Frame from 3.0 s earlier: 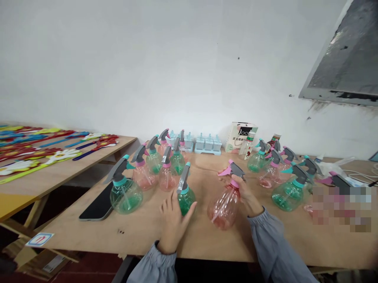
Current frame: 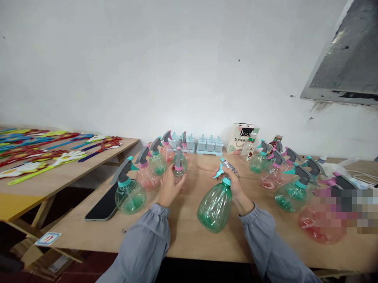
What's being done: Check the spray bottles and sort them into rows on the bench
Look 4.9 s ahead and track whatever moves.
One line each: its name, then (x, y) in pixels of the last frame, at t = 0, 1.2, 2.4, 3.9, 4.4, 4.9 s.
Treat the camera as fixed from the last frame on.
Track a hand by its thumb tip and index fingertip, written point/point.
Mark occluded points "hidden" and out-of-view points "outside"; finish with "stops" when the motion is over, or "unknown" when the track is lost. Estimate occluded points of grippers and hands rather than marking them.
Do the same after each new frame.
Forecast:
green spray bottle: (216, 204) (239, 189) (244, 159) stops
pink spray bottle: (178, 173) (179, 173) (184, 177) hidden hidden (223, 212)
left hand: (184, 174)/(176, 163) (186, 175)/(178, 165) (189, 179)/(184, 171) (187, 168)/(176, 158) stops
right hand: (221, 165)/(217, 172) (233, 169)/(235, 165) (236, 161)/(252, 157) unknown

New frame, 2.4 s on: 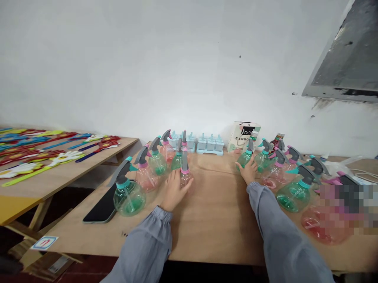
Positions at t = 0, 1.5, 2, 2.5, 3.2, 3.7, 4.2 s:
pink spray bottle: (185, 178) hidden hidden (226, 214) (254, 178) stops
green spray bottle: (177, 160) (182, 161) (184, 163) (183, 163) (185, 164) (187, 165) (205, 179)
left hand: (190, 179)/(185, 171) (187, 168)/(176, 158) (189, 170)/(178, 159) (189, 170)/(178, 159) (190, 171)/(179, 160) (192, 172)/(182, 161) (214, 192)/(203, 176)

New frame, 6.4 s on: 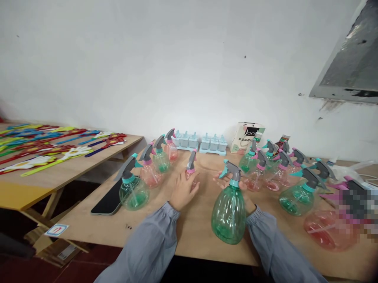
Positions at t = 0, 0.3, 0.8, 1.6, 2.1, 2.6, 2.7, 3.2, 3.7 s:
green spray bottle: (229, 211) (226, 209) (225, 211) (274, 200) (272, 197) stops
pink spray bottle: (190, 175) (190, 175) (190, 176) (195, 179) (200, 184) (209, 191) (212, 194) (219, 192) (223, 193)
left hand: (197, 182)/(198, 173) (197, 182)/(198, 172) (197, 182)/(198, 172) (201, 188)/(204, 177) (205, 194)/(208, 179) (213, 209)/(219, 189) (215, 213)/(223, 193) (208, 218)/(217, 200) (141, 189)/(130, 180)
right hand: (238, 181)/(222, 175) (239, 180)/(224, 172) (233, 182)/(221, 175) (281, 186)/(284, 184) (277, 183)/(282, 175) (249, 190)/(254, 180) (224, 188)/(230, 172) (218, 178)/(223, 167) (220, 177)/(221, 171)

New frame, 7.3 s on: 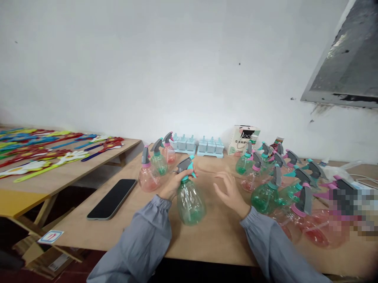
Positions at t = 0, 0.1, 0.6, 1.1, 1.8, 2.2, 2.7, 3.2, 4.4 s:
green spray bottle: hidden (189, 201) (190, 201) (191, 196) (207, 172) (226, 159) stops
pink spray bottle: (149, 176) (149, 176) (149, 176) (149, 176) (149, 176) (149, 176) (155, 181) (195, 193) (195, 196)
right hand: (216, 184)/(214, 179) (213, 181)/(211, 177) (209, 192)/(209, 184) (213, 184)/(212, 181) (199, 178)/(212, 168) (219, 161)/(232, 160) (217, 171)/(230, 166) (213, 182)/(216, 175) (213, 182)/(215, 178)

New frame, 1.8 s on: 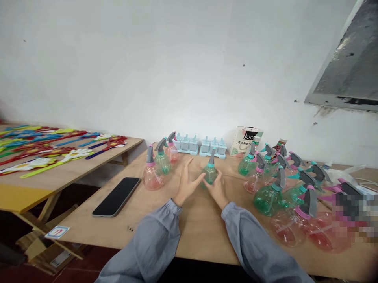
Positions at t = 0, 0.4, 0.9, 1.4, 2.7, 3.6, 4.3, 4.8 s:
green spray bottle: (211, 172) (229, 160) stops
pink spray bottle: (152, 175) (152, 175) (160, 180) (201, 193) (200, 196) (212, 182) (236, 174) (236, 175)
green spray bottle: (162, 162) (162, 162) (162, 162) (162, 162) (162, 162) (162, 162) (170, 169) (183, 179)
left hand: (203, 173)/(194, 158) (158, 156)/(137, 148) (167, 162)/(163, 158) (197, 166)/(195, 170) (194, 169)/(194, 170) (202, 172)/(192, 158) (174, 162)/(161, 153) (182, 162)/(184, 155)
right hand: (203, 179)/(215, 168) (222, 162)/(235, 161) (220, 172)/(233, 167) (216, 183)/(219, 176) (217, 183)/(218, 179) (204, 189)/(216, 174) (227, 175)/(245, 169) (226, 181)/(234, 170)

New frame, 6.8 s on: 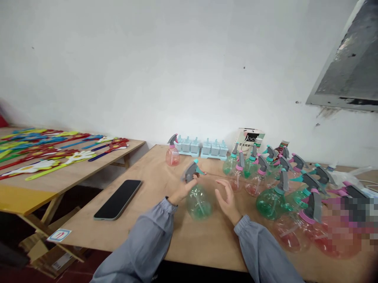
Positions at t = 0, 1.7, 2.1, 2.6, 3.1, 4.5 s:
green spray bottle: (198, 199) (240, 195) (239, 195) (238, 195) (237, 196) (235, 197)
pink spray bottle: (172, 155) (190, 188) (191, 193) (191, 196) (191, 190) (168, 180)
left hand: (201, 177)/(200, 174) (196, 179)/(198, 165) (194, 176)/(197, 172) (194, 175)/(194, 173) (187, 167)/(187, 170) (176, 174)/(162, 161)
right hand: (217, 189)/(216, 182) (237, 195)/(248, 186) (236, 195)/(246, 186) (235, 195)/(245, 185) (234, 196)/(243, 186) (233, 197)/(241, 187)

